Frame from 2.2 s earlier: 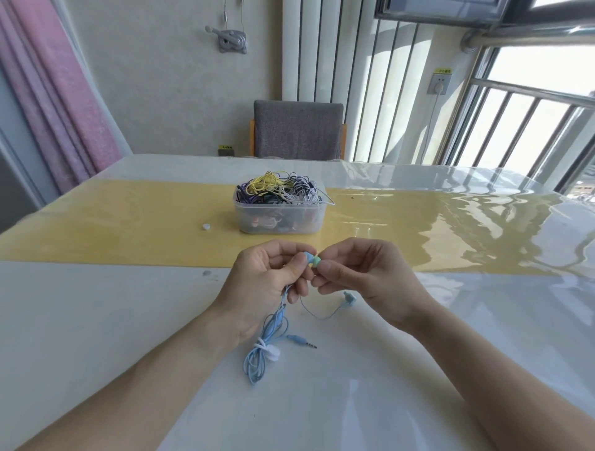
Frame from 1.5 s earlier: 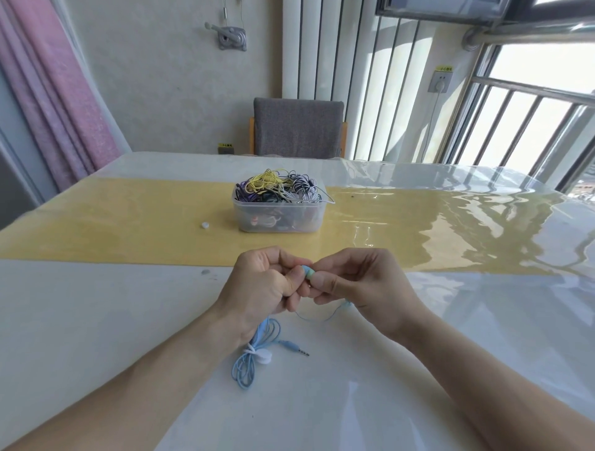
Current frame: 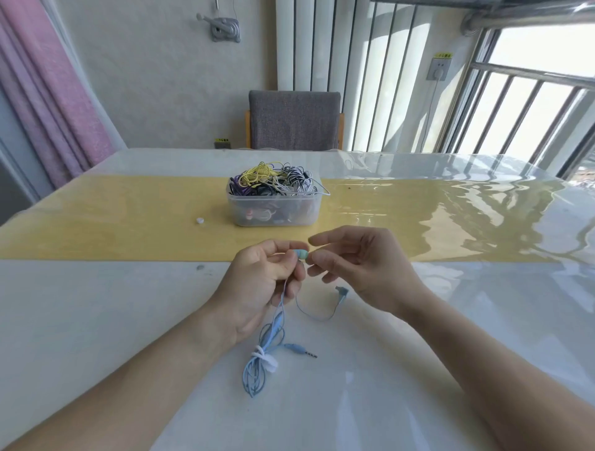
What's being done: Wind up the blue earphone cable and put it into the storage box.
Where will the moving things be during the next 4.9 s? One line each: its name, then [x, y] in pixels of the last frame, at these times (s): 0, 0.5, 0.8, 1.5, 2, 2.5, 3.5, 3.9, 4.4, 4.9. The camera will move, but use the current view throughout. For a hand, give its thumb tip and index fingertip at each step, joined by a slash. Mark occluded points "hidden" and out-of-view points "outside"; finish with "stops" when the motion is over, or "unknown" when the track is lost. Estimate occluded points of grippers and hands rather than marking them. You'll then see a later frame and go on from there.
blue wired earphones with green tips: [267, 344] [266, 343] [261, 343] [253, 366] [260, 347] stops
left hand: [298, 256]/[309, 250] [303, 258]/[303, 260] [294, 274]/[312, 277] [340, 335]/[318, 309] [303, 251]/[313, 252] [307, 249]/[301, 251] [307, 248]/[307, 261] [308, 250]/[304, 261] [309, 259]/[311, 271] [307, 256]/[314, 268]
right hand: [316, 255]/[312, 248] [372, 242]/[363, 233] [371, 235]/[369, 238] [332, 293]/[331, 292] [319, 254]/[317, 261] [321, 243]/[322, 253] [319, 260]/[308, 259] [319, 260]/[310, 259] [315, 264]/[309, 264] [312, 263]/[313, 261]

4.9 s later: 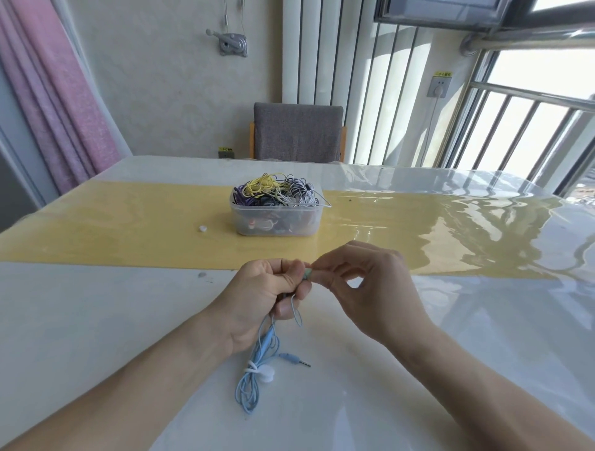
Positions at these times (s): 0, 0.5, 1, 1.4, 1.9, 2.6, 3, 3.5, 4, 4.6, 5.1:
blue wired earphones with green tips: [258, 358] [257, 359] [258, 359] [258, 358] [258, 359] [258, 363] [260, 362] [260, 357] [260, 358] [246, 346] [236, 316]
left hand: [308, 267]/[314, 278] [299, 258]/[305, 276] [297, 254]/[301, 261] [300, 256]/[296, 270] [301, 256]/[298, 268] [312, 265]/[302, 275] [312, 265]/[306, 281] [309, 256]/[307, 268] [305, 255]/[314, 262] [260, 256]/[269, 259] [240, 254]/[245, 254]
right hand: [312, 273]/[314, 271] [311, 275]/[309, 273] [311, 274]/[306, 266] [313, 276]/[310, 269] [315, 275]/[307, 274] [311, 269]/[307, 289] [323, 274]/[308, 281] [316, 269]/[310, 264] [315, 268]/[314, 264] [241, 396]/[242, 331] [238, 347]/[231, 318]

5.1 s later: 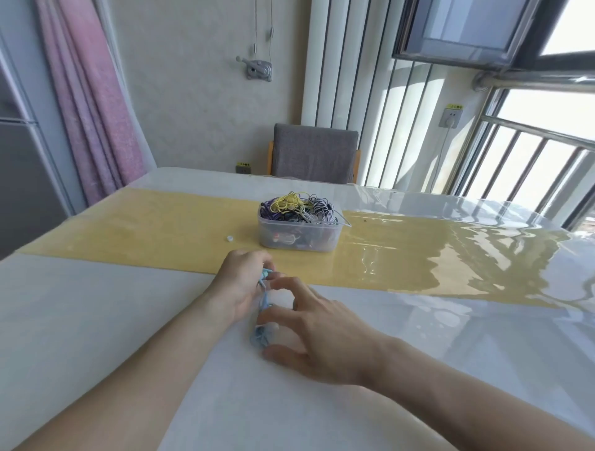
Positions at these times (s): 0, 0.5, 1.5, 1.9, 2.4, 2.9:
blue wired earphones with green tips: [263, 321] [285, 221] hidden hidden hidden hidden
left hand: [267, 264]/[272, 264] [273, 212]/[277, 217] [232, 240]/[235, 235] [248, 193]/[252, 192] [262, 196]/[271, 200] [257, 173]/[262, 182]
right hand: [266, 349]/[259, 322] [293, 214]/[300, 216] [271, 198]/[278, 212] [272, 196]/[271, 206] [270, 188]/[278, 190] [279, 180]/[279, 189]

